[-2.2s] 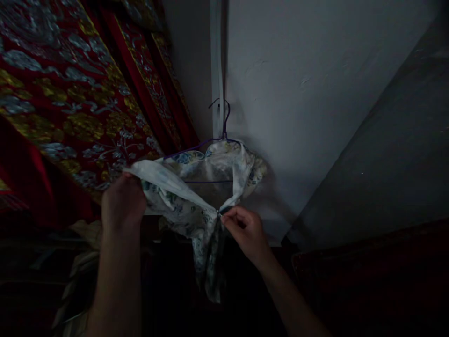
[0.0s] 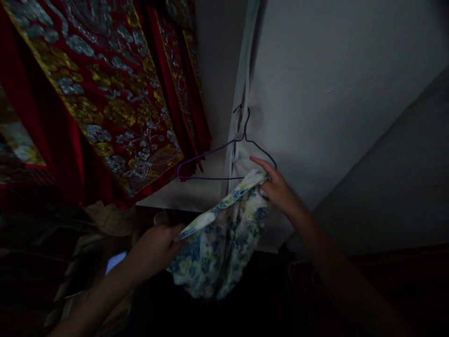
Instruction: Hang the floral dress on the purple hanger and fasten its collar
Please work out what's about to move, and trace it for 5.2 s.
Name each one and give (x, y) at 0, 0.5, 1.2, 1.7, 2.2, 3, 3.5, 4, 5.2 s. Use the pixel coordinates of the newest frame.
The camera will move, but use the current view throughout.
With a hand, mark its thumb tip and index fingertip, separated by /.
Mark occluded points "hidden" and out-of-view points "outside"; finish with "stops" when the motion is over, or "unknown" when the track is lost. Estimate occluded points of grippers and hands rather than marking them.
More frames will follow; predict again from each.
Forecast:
white and blue floral dress: (221, 239) (227, 228) (235, 220) (251, 208) (232, 211) (245, 221) (260, 220) (190, 296) (232, 218)
purple wire hanger: (237, 154) (237, 154) (247, 151) (256, 140) (244, 142) (249, 149) (285, 132) (204, 209) (239, 147)
left hand: (189, 240)/(187, 242) (188, 208)/(187, 208) (195, 158)/(211, 150) (203, 150)/(198, 149) (201, 151)/(204, 153) (241, 158)/(245, 153) (228, 168)/(235, 158) (210, 230)/(210, 239) (234, 225)/(232, 222)
right hand: (256, 182)/(244, 167) (275, 193)/(270, 194) (282, 194)/(298, 162) unknown

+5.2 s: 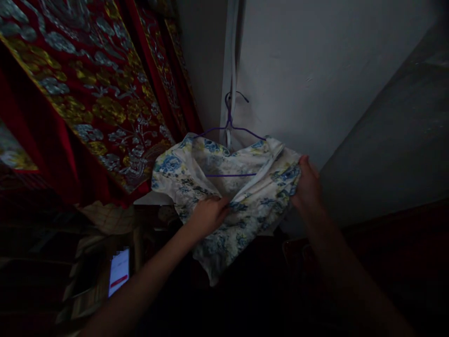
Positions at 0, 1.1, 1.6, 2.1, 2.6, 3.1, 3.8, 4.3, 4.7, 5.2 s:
white and blue floral dress: (228, 206) (227, 203) (238, 195) (230, 200) (232, 203) (239, 205) (195, 226) (226, 235) (232, 265) (216, 231)
left hand: (230, 212)/(228, 210) (241, 199)/(228, 191) (233, 147)/(215, 138) (236, 159)/(225, 148) (238, 181)/(236, 155) (223, 160)/(220, 149) (181, 193)/(179, 176) (252, 272)/(289, 246) (230, 239)/(234, 243) (194, 224)/(198, 221)
right hand: (302, 156)/(294, 161) (243, 233)/(246, 244) (238, 239)/(239, 246) (241, 161)/(236, 156) (265, 136)/(262, 142) (327, 199)/(327, 198) (246, 225)/(232, 226) unknown

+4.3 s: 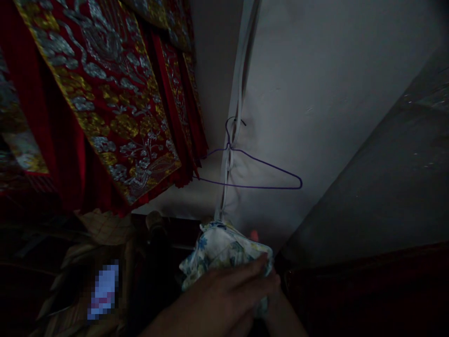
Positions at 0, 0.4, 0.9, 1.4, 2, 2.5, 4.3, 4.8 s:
white and blue floral dress: (223, 257) (227, 293) (213, 251) (216, 237) (222, 220) (215, 223) hidden hidden
left hand: (249, 304)/(289, 278) (227, 263)/(231, 267) (190, 241)/(196, 238) (185, 225)/(190, 231) (183, 202)/(193, 199) (188, 174)/(195, 164) unknown

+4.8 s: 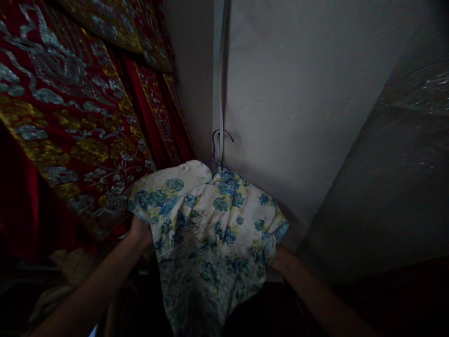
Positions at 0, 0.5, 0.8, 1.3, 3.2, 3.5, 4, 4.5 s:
white and blue floral dress: hidden (214, 239) (217, 234) (213, 282) (215, 252) (198, 252) (204, 254) (213, 248)
purple wire hanger: hidden (216, 169) (211, 161) (160, 221) (221, 184) (224, 183) stops

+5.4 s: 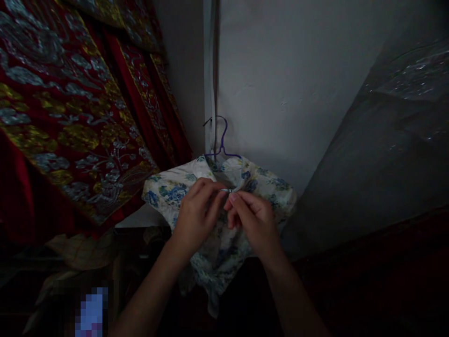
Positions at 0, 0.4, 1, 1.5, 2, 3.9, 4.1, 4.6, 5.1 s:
white and blue floral dress: (221, 227) (205, 222) (215, 234) (217, 256) (205, 252) (231, 233) (225, 232) (223, 215) (172, 291)
purple wire hanger: (222, 156) (222, 156) (222, 156) (222, 156) (222, 156) (216, 156) (214, 160) (230, 136) (169, 241)
left hand: (223, 194)/(228, 190) (132, 176)/(139, 178) (183, 248)/(184, 247) (218, 261)/(227, 246) (190, 257)/(185, 273) (186, 162)/(192, 161) (179, 166)/(181, 169) (174, 167)/(181, 158) (173, 251)/(169, 266)
right hand: (229, 192)/(226, 208) (224, 221)/(227, 238) (217, 272)/(225, 298) (235, 243)/(201, 248) (219, 189)/(215, 182) unknown

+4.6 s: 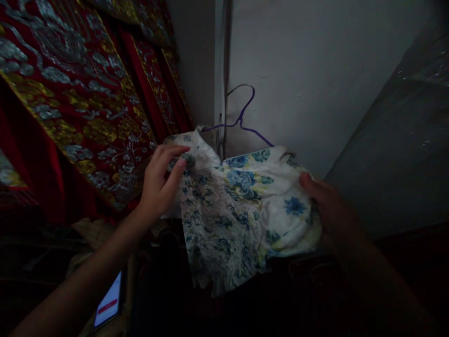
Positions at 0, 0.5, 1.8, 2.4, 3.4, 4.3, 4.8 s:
white and blue floral dress: (232, 208) (183, 272) (223, 222) (213, 219) (226, 211) (222, 219) (220, 213)
purple wire hanger: (239, 131) (182, 227) (219, 154) stops
left hand: (185, 161)/(191, 152) (184, 237)/(180, 252) (220, 249)/(223, 249) (226, 240)/(227, 240) (221, 177)/(218, 178) (220, 185)/(222, 190) (223, 213)/(222, 216)
right hand: (292, 177)/(276, 180) (241, 220)/(234, 206) unknown

